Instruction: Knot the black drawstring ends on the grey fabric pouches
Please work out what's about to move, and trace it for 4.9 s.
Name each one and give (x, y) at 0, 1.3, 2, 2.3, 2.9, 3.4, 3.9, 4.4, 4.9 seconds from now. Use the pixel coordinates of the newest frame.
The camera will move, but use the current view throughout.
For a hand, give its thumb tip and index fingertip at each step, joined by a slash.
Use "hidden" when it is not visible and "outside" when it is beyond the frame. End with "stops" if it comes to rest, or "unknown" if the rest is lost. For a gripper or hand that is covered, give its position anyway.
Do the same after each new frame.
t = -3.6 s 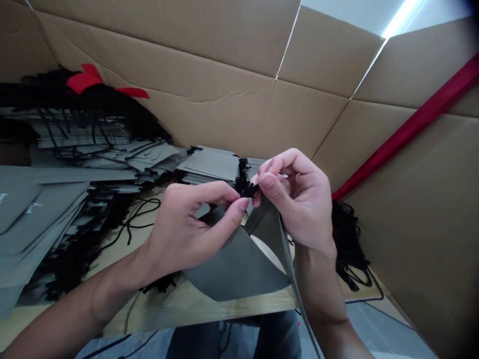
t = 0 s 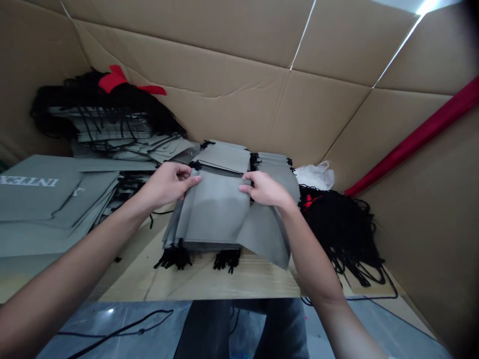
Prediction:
grey drawstring pouch: (217, 209) (215, 221) hidden hidden hidden hidden hidden hidden hidden
grey drawstring pouch: (266, 234) (284, 218) (228, 261) (213, 268) stops
stack of grey pouches: (202, 224) (202, 224) (183, 226) (179, 229) (177, 229) (179, 229) (182, 228) (178, 229) (181, 227)
left hand: (205, 178)/(192, 185) (230, 171)/(218, 185) (191, 195)/(187, 191) (193, 195)/(190, 191) (196, 197)/(192, 193) stops
right hand: (241, 188)/(241, 187) (278, 184)/(285, 181) (198, 219)/(202, 218) (191, 209)/(200, 211) (190, 208)/(198, 214) (196, 205)/(201, 209) (197, 209)/(203, 204) (192, 200)/(200, 207) (201, 207)/(202, 194)

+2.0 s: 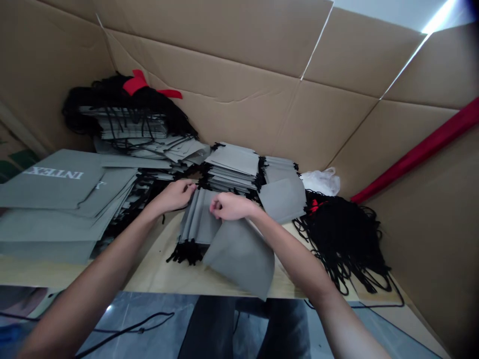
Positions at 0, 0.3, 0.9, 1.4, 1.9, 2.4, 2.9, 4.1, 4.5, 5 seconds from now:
grey drawstring pouch: (241, 256) (224, 262) stops
right hand: (207, 218)/(211, 217) (200, 207)/(209, 211) (200, 207)/(207, 213) (205, 204)/(209, 208) (206, 208)/(211, 204) (203, 199)/(209, 206) (210, 206)/(211, 194) (199, 208)/(211, 209) (210, 207)/(206, 197) (204, 210)/(211, 205)

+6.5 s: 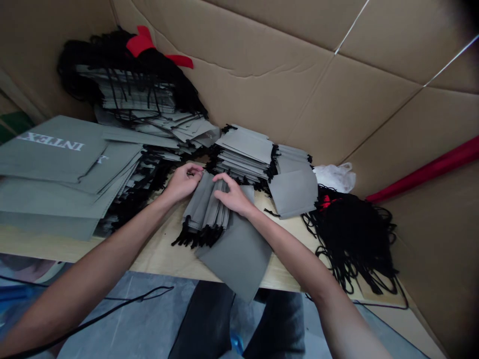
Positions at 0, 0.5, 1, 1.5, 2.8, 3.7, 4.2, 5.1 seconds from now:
stack of grey pouches: (207, 207) (206, 212) (206, 208) (207, 210) (222, 204) (241, 207) (227, 214) (211, 210)
left hand: (206, 172)/(204, 169) (213, 177)/(211, 175) (209, 171)/(207, 169) (210, 177)/(208, 171) (211, 184)/(208, 181) (220, 195)/(217, 186) (220, 196)/(218, 186) (218, 183)/(214, 180)
right hand: (215, 193)/(214, 184) (205, 188)/(216, 192) (213, 194)/(215, 182) (212, 193)/(221, 187) (227, 185)/(231, 176) (250, 184)/(253, 168) unknown

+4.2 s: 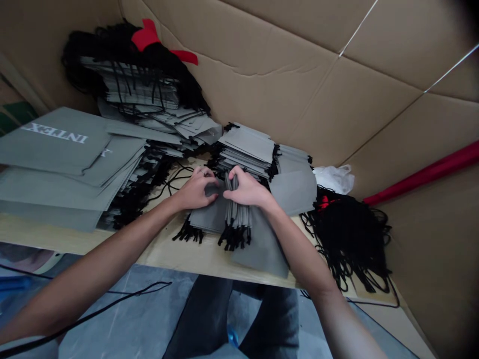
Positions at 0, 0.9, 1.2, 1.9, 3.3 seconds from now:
stack of grey pouches: (227, 211) (211, 207) (227, 207) stops
left hand: (220, 193)/(219, 183) (219, 180)/(215, 177) (216, 183)/(212, 175) (220, 181)/(216, 168) (216, 192)/(224, 187)

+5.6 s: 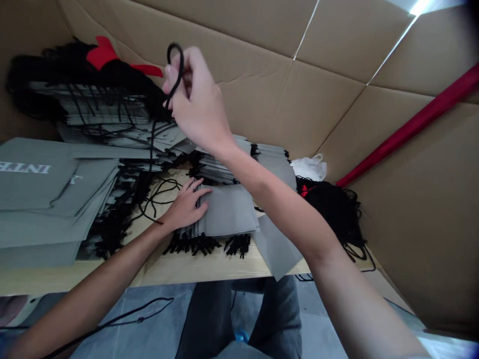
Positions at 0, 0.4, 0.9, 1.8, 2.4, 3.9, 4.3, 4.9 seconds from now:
grey drawstring pouch: (276, 246) (276, 246) (282, 246) (297, 203) (295, 218) (334, 202) (325, 203) (303, 201)
grey drawstring pouch: (283, 175) (283, 175) (283, 175) (283, 175) (283, 175) (298, 186) (281, 216) (265, 228)
black drawstring cord: (166, 103) (168, 188) (168, 191) (168, 191) (168, 191) (168, 191) hidden hidden
left hand: (205, 203)/(210, 190) (205, 203)/(210, 188) (204, 199)/(209, 187) (274, 198)/(275, 209) (279, 215)/(282, 222) (274, 240)/(264, 226) (222, 184)/(217, 188) unknown
right hand: (182, 59)/(170, 77) (202, 171)/(197, 173) (263, 221)/(264, 214) (318, 165)/(318, 156) (288, 180)/(282, 187) (329, 168)/(314, 165) (259, 179)/(263, 175) (241, 205)/(244, 198)

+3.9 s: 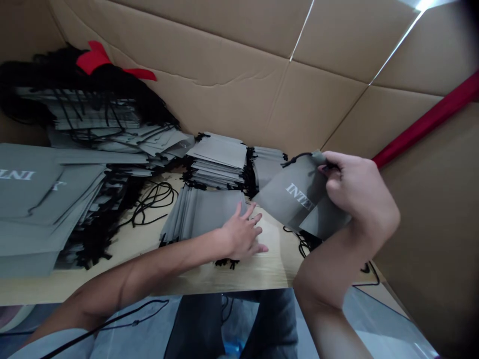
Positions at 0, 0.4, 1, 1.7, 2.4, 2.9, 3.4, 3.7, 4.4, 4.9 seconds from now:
grey drawstring pouch: (328, 214) (321, 213) (298, 210) (309, 230) (286, 244) (273, 220) (286, 225) (268, 224) (246, 214) (258, 225)
grey drawstring pouch: (290, 194) (276, 223) (258, 237) (277, 225) (241, 230) (213, 189) (211, 205) (203, 212) (191, 202) (211, 201)
left hand: (267, 249)/(259, 233) (214, 189)/(209, 193) unknown
right hand: (327, 174)/(311, 171) (255, 183)/(259, 179) (236, 210)/(239, 203) (292, 190)/(285, 197) (275, 200)/(285, 204) (258, 180)/(268, 182) (290, 185)/(285, 175) (275, 174)/(281, 173) (269, 171)/(278, 173) (260, 175)/(270, 173)

